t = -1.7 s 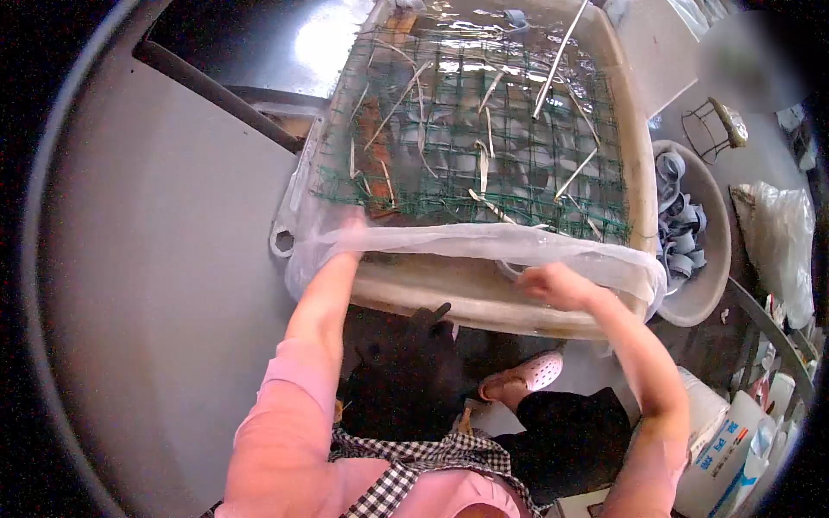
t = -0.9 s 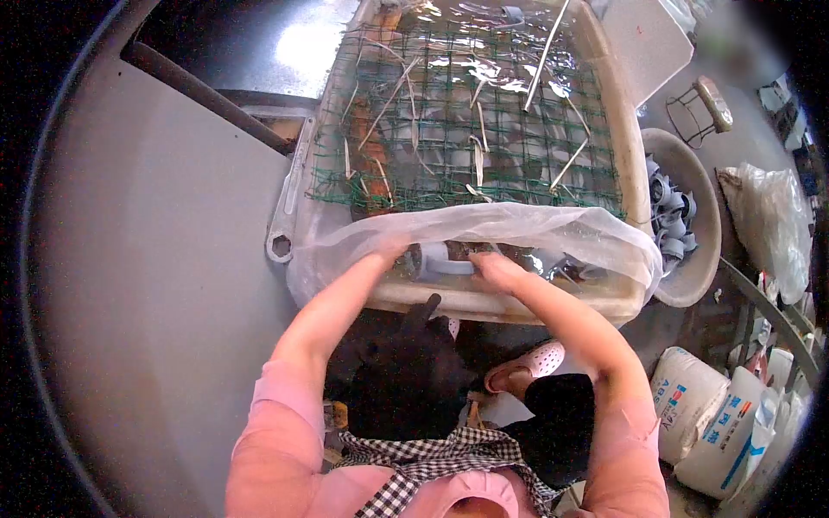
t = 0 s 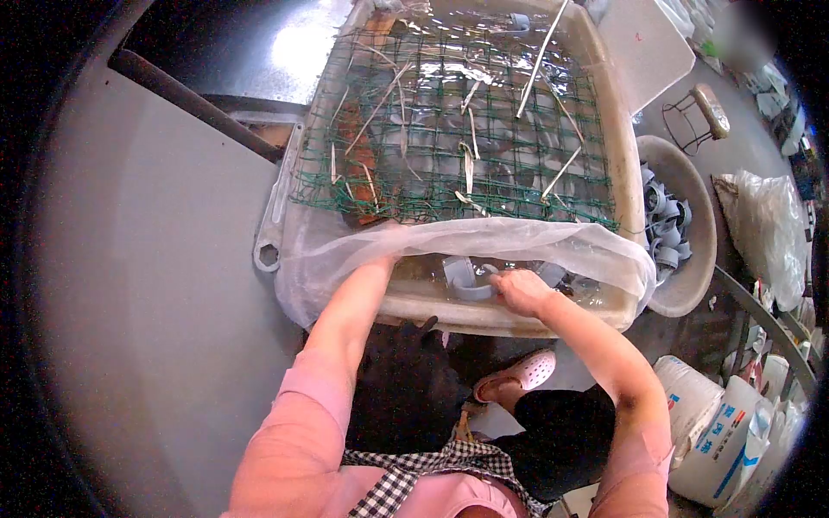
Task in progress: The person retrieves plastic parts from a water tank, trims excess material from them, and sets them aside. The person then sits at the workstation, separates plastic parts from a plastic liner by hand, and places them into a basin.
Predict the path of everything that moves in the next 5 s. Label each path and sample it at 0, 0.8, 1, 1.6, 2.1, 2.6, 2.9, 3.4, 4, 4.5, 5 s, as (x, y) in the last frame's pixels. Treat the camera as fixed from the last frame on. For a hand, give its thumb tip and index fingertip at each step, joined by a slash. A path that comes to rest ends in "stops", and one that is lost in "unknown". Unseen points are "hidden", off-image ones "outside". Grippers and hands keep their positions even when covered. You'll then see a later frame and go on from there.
gray plastic ring part with handle: (466, 278) (463, 276) (473, 277) (494, 259) (697, 197) hidden hidden hidden hidden hidden hidden
gray plastic ring part with handle: hidden hidden hidden hidden hidden hidden (417, 274) (430, 266) (465, 274) (622, 200) hidden
left hand: (410, 239)/(409, 225) (421, 259)/(416, 254) (410, 270)/(404, 273) (419, 254)/(428, 248) (398, 226)/(394, 219) (409, 239)/(404, 232) (420, 261)/(416, 253) (403, 265)/(422, 263) (434, 258)/(448, 263) (470, 260)/(475, 252) (538, 302)/(532, 270)
right hand: (506, 295)/(498, 284) (499, 281)/(493, 267) (502, 271)/(489, 250) (543, 274)/(539, 258) (689, 233)/(679, 235) (601, 237)/(598, 232) (512, 313)/(503, 295) (502, 284)/(490, 243) (519, 304)/(519, 284) (653, 252)/(663, 238) (564, 308)/(564, 283)

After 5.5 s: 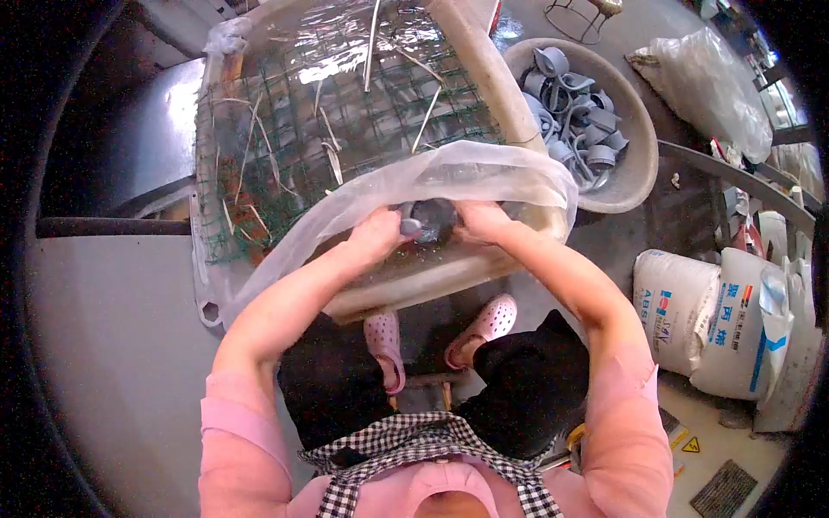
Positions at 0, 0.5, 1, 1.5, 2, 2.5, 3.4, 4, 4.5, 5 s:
gray plastic ring part with handle: (427, 221) (428, 219) (454, 216) (459, 184) (552, 100) hidden hidden hidden hidden hidden
gray plastic ring part with handle: hidden hidden hidden hidden hidden hidden hidden (450, 224) (420, 236) (397, 222)
left hand: (407, 236)/(395, 224) (419, 228)/(418, 204) (423, 212)/(408, 200) (432, 170)/(409, 178) (550, 113)/(521, 89) (400, 272)/(405, 266) (402, 259)/(411, 251) (401, 231)/(412, 205) (401, 251)/(406, 233) (405, 236)/(402, 186)
right hand: (458, 226)/(447, 195) (438, 221)/(434, 206) (501, 139)/(492, 158) (531, 124)/(519, 139) (614, 95)/(592, 95) (500, 224)/(500, 221) (477, 196)/(480, 188) (479, 206)/(474, 191) (442, 269)/(422, 210) (395, 231)/(396, 173)

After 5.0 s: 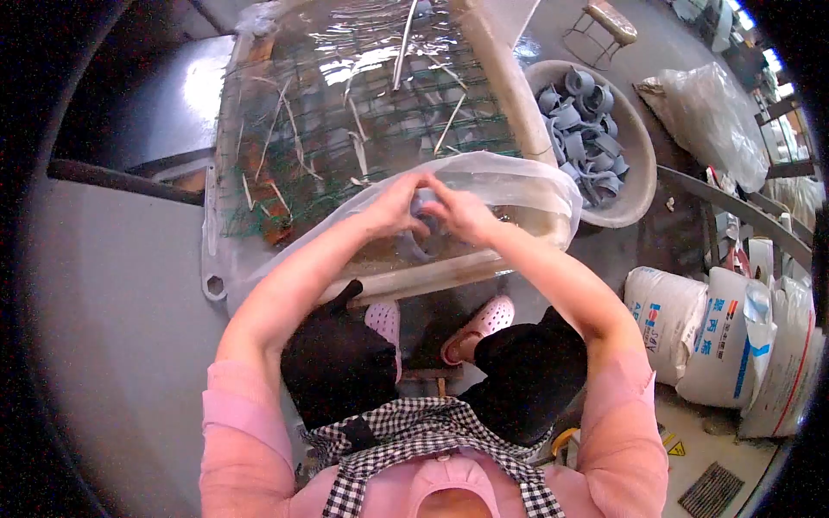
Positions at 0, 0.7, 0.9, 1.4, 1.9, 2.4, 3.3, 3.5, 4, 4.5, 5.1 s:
gray plastic ring part with handle: (424, 210) (446, 191) (413, 220) (407, 226) (427, 214) (425, 209) hidden hidden hidden hidden hidden
gray plastic ring part with handle: hidden hidden hidden hidden hidden hidden (461, 227) (461, 227) (441, 226) (439, 222) (496, 157)
left hand: (427, 225)/(430, 178) (395, 197)/(386, 213) (365, 269)/(336, 261) (378, 247)/(373, 233) (406, 186)/(395, 200) (437, 121)/(423, 167) (407, 252)/(406, 247) (407, 232)/(415, 208) (437, 231)/(428, 208) (412, 231)/(401, 204) (337, 249)/(333, 231)
right hand: (422, 217)/(428, 165) (430, 201)/(433, 199) (405, 227)/(419, 221) (396, 228)/(406, 214) (431, 184)/(453, 175) (451, 193)/(466, 175) (550, 142)/(554, 145) (460, 247)/(477, 235) (439, 249)/(448, 238) (477, 221)/(479, 210) (541, 176)/(547, 178)

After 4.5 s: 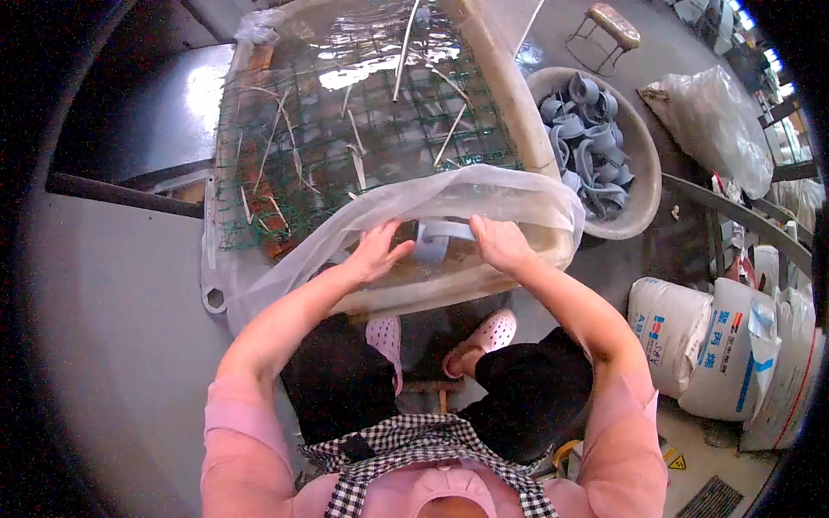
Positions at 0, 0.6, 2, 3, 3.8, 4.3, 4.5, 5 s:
green wire mesh panel: (356, 140) (356, 140) (356, 140) (356, 140) (338, 145) (358, 186) (360, 181) (345, 182)
white translucent liner: (414, 197) (414, 197) (379, 263) (396, 289) stops
gray plastic ring part with handle: (438, 238) (496, 171) hidden hidden hidden hidden hidden hidden
gray plastic ring part with handle: hidden (343, 270) (259, 279) hidden hidden hidden hidden hidden
left hand: (410, 248)/(399, 220) (336, 264)/(333, 245) (267, 335)/(273, 326) (291, 243)/(264, 248) (285, 257)/(264, 254) (275, 291)/(255, 290) (272, 300)/(253, 302) (270, 292)/(248, 270)
right hand: (477, 237)/(480, 226) (543, 192)/(549, 193) (552, 231)/(540, 189) (428, 208)/(403, 176) (430, 212)/(411, 171) (450, 273)/(434, 232) (438, 267)/(427, 227) (467, 251)/(470, 213)

